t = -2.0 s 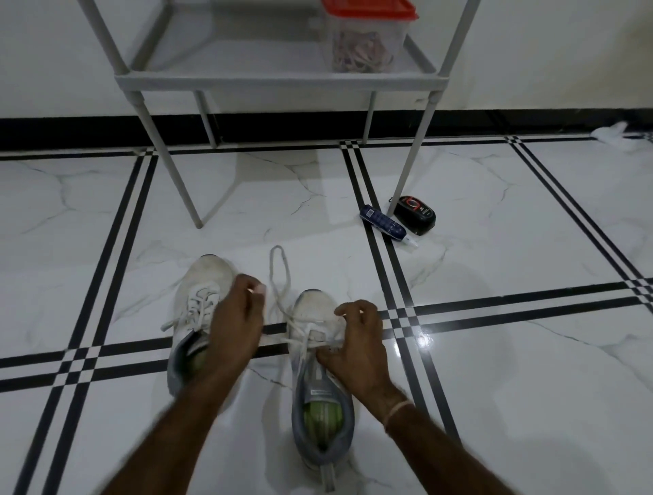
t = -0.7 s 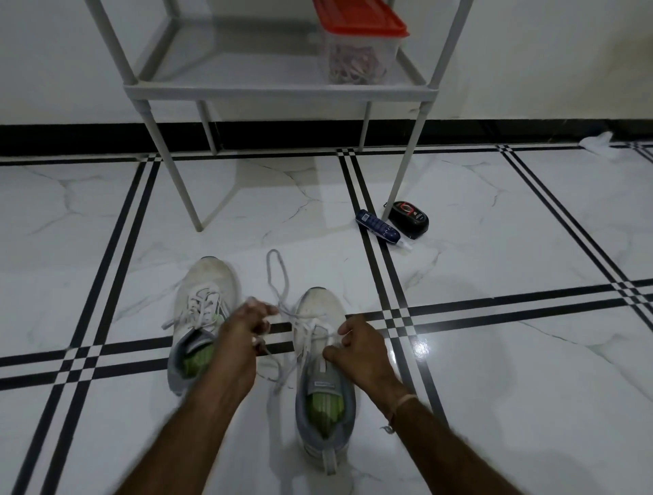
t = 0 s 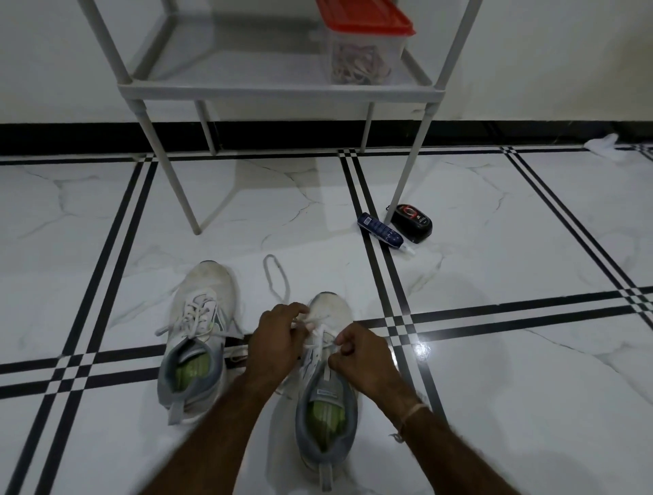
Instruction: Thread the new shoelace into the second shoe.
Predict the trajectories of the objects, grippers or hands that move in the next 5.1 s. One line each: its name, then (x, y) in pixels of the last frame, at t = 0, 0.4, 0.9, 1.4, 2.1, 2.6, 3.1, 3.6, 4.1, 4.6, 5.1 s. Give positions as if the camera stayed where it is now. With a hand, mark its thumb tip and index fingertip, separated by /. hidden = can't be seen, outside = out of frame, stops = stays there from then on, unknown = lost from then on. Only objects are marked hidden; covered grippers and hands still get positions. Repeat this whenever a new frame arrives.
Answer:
white sneaker with green insole: (326, 384) (327, 383) (331, 386) (332, 388) (333, 379) (328, 384) (333, 383) (334, 377) (339, 378) (340, 377) (334, 377)
white shoelace: (303, 326) (312, 331) (332, 343) (337, 347) (349, 338) (355, 335) (332, 342) (337, 340) (343, 341) (361, 336) (363, 332)
left hand: (310, 323)/(308, 312) (299, 286)/(303, 290) (337, 346)/(334, 343) (340, 348)/(336, 346) (335, 350)/(330, 348) (333, 358)/(324, 337) (315, 363)/(283, 348) (316, 347)/(312, 352) (300, 356)/(305, 337) (319, 344)/(312, 369) (318, 347)/(309, 365)
right hand: (329, 358)/(338, 343) (340, 350)/(346, 337) (352, 354)/(349, 343) (349, 354)/(345, 341) (411, 296)/(409, 299) (443, 277)/(441, 286) (366, 320)/(352, 337) (372, 326)/(371, 334) (369, 322)/(365, 336) (407, 305)/(402, 311) (407, 312)/(403, 325)

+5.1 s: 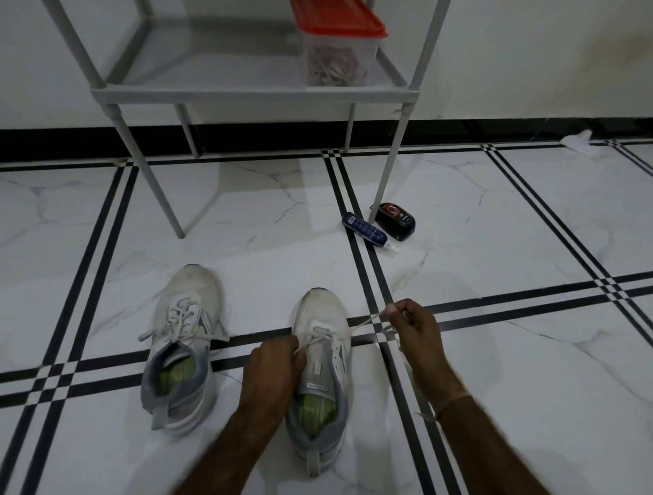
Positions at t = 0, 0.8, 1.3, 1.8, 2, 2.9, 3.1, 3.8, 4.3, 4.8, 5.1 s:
white sneaker with green insole: (319, 376) (320, 383) (319, 384) (319, 384) (321, 384) (322, 387) (325, 388) stops
white shoelace: (347, 330) (324, 340) (319, 339) (311, 349) (310, 352) (311, 351) (309, 354) (298, 350) (297, 353) (300, 355) (314, 353)
left hand: (302, 347)/(294, 365) (314, 353)/(305, 354) (312, 353)/(306, 355) (305, 353)/(308, 354) (300, 357)/(307, 356) (294, 351)/(299, 361) (278, 341)/(284, 352) (265, 321)/(270, 332) (262, 333)/(269, 343) (271, 330)/(271, 353) (297, 349)/(294, 364)
right hand: (389, 308)/(386, 321) (336, 312)/(342, 302) (326, 322)/(324, 312) (318, 345)/(319, 353) (314, 351)/(315, 355) (315, 367)/(328, 341) (312, 378)/(342, 343) (329, 366)/(348, 367) (334, 360)/(345, 368) (339, 358)/(347, 366) (343, 360)/(350, 368)

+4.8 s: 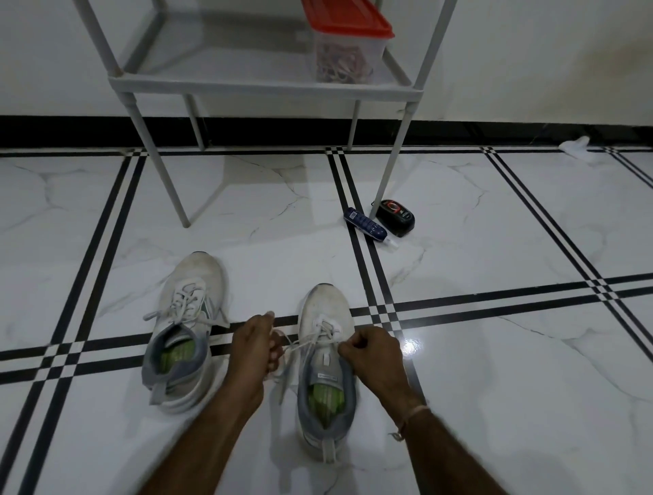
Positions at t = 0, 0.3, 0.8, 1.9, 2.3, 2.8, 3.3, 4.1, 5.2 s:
white sneaker with green insole: (326, 368) (327, 370) (325, 371) (326, 372) (326, 372) (326, 372) (324, 374) (322, 375) (313, 373)
white shoelace: (301, 340) (314, 339) (314, 340) (323, 304) (326, 303) (316, 317) (321, 342) stops
left hand: (274, 315)/(273, 336) (298, 335)/(294, 349) (305, 338)/(295, 349) (308, 299)/(309, 317) (330, 303)/(334, 302) (328, 312)/(326, 300) (327, 344)/(323, 346) (325, 341)/(319, 343) (323, 351)/(316, 348)
right hand: (337, 345)/(346, 352) (342, 347)/(348, 355) (335, 339)/(341, 343) (347, 282)/(342, 287) (327, 303)/(319, 300) (323, 316)/(317, 314) (336, 356)/(339, 349) (342, 354)/(334, 356) (332, 351)/(335, 351)

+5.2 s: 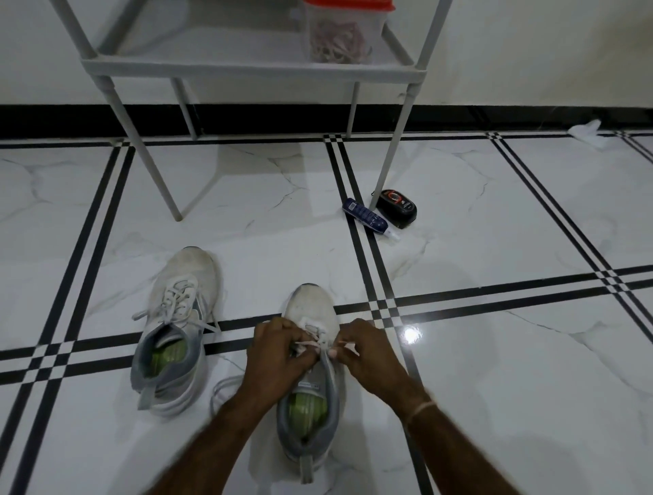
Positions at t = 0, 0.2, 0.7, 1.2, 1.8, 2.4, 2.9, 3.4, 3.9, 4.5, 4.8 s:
white sneaker with green insole: (309, 375) (307, 375) (308, 370) (311, 374) (311, 373) (312, 371) (310, 355) (312, 360) stops
white shoelace: (320, 341) (338, 336) (329, 332) (319, 334) (302, 346) (311, 351) (297, 332) (301, 332) (303, 332) (307, 328) (304, 317)
left hand: (319, 351)/(313, 347) (315, 359)/(304, 329) (288, 371)/(287, 355) (301, 361)/(298, 352) (293, 358)/(297, 353) (295, 350)/(299, 351) (263, 321)/(271, 329) (281, 340)/(274, 354) (280, 332)/(283, 351) (289, 337)/(291, 321) (299, 302)/(286, 321)
right hand: (329, 350)/(333, 351) (421, 276)/(410, 283) (379, 296)/(367, 311) (332, 316)/(335, 309) (311, 345)/(308, 349) (308, 357)/(308, 350) (324, 350)/(333, 354) (329, 342)/(339, 346) (334, 343)/(346, 347) (324, 345)/(341, 348) (305, 330)/(308, 315)

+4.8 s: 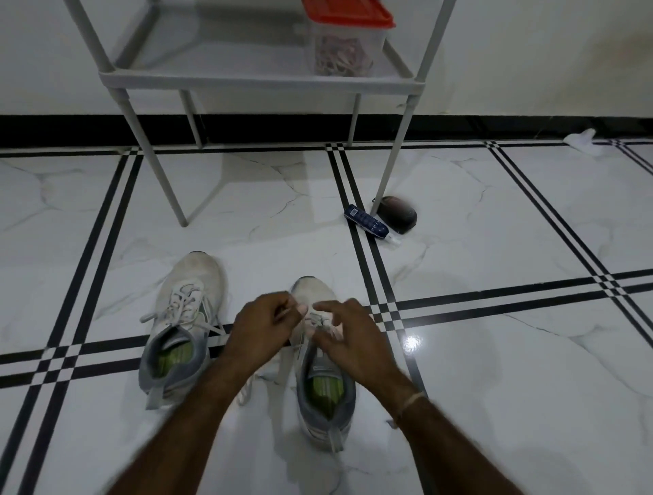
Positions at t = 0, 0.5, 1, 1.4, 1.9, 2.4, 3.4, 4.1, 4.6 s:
white sneaker with green insole: (322, 359) (322, 359) (322, 359) (322, 359) (319, 362) (317, 363) (312, 365) (306, 366) (305, 371)
white shoelace: (309, 318) (314, 310) (310, 305) (322, 321) (324, 337) (318, 336) (335, 336) (340, 336) (330, 337)
left hand: (304, 304)/(292, 323) (269, 303)/(280, 317) (279, 298)/(274, 317) (318, 316)/(322, 318) (329, 340)/(325, 339) (327, 340)/(322, 339) (325, 344)/(319, 355) (319, 349)/(310, 335) (304, 352)/(297, 341)
right hand: (310, 331)/(313, 317) (383, 264)/(374, 270) (354, 295)/(344, 295) (330, 314)/(330, 313) (339, 346)/(336, 342) (340, 347)/(335, 343) (370, 311)/(360, 327) (437, 277)/(429, 289) (400, 288)/(406, 290)

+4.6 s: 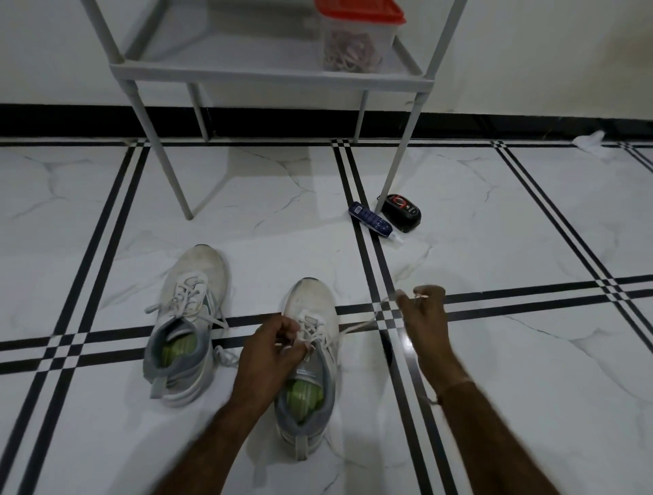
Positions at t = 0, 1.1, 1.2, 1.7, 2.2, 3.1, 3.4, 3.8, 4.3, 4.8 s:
white sneaker with green insole: (307, 365) (303, 366) (303, 365) (309, 362) (309, 365) (311, 364) (310, 364) (313, 364) (311, 353) (311, 353)
white shoelace: (333, 333) (309, 332) (303, 336) (302, 333) (305, 334) (302, 346) (304, 339) (298, 345) (301, 331) (296, 330)
left hand: (306, 347)/(299, 335) (290, 358)/(294, 352) (287, 355)/(293, 351) (287, 353)/(291, 346) (287, 354)/(291, 348) (285, 351)/(292, 355) (289, 353)/(292, 354) (289, 356)/(294, 354) (255, 327)/(261, 327) (261, 317)/(262, 324)
right hand: (403, 286)/(410, 288) (321, 317)/(317, 317) (310, 332)/(308, 331) (298, 346)/(298, 344) (297, 350)/(298, 350) (299, 349)/(300, 348) (299, 348)/(298, 349) (305, 351)/(308, 351) (322, 351)/(333, 349) (326, 346)/(339, 349)

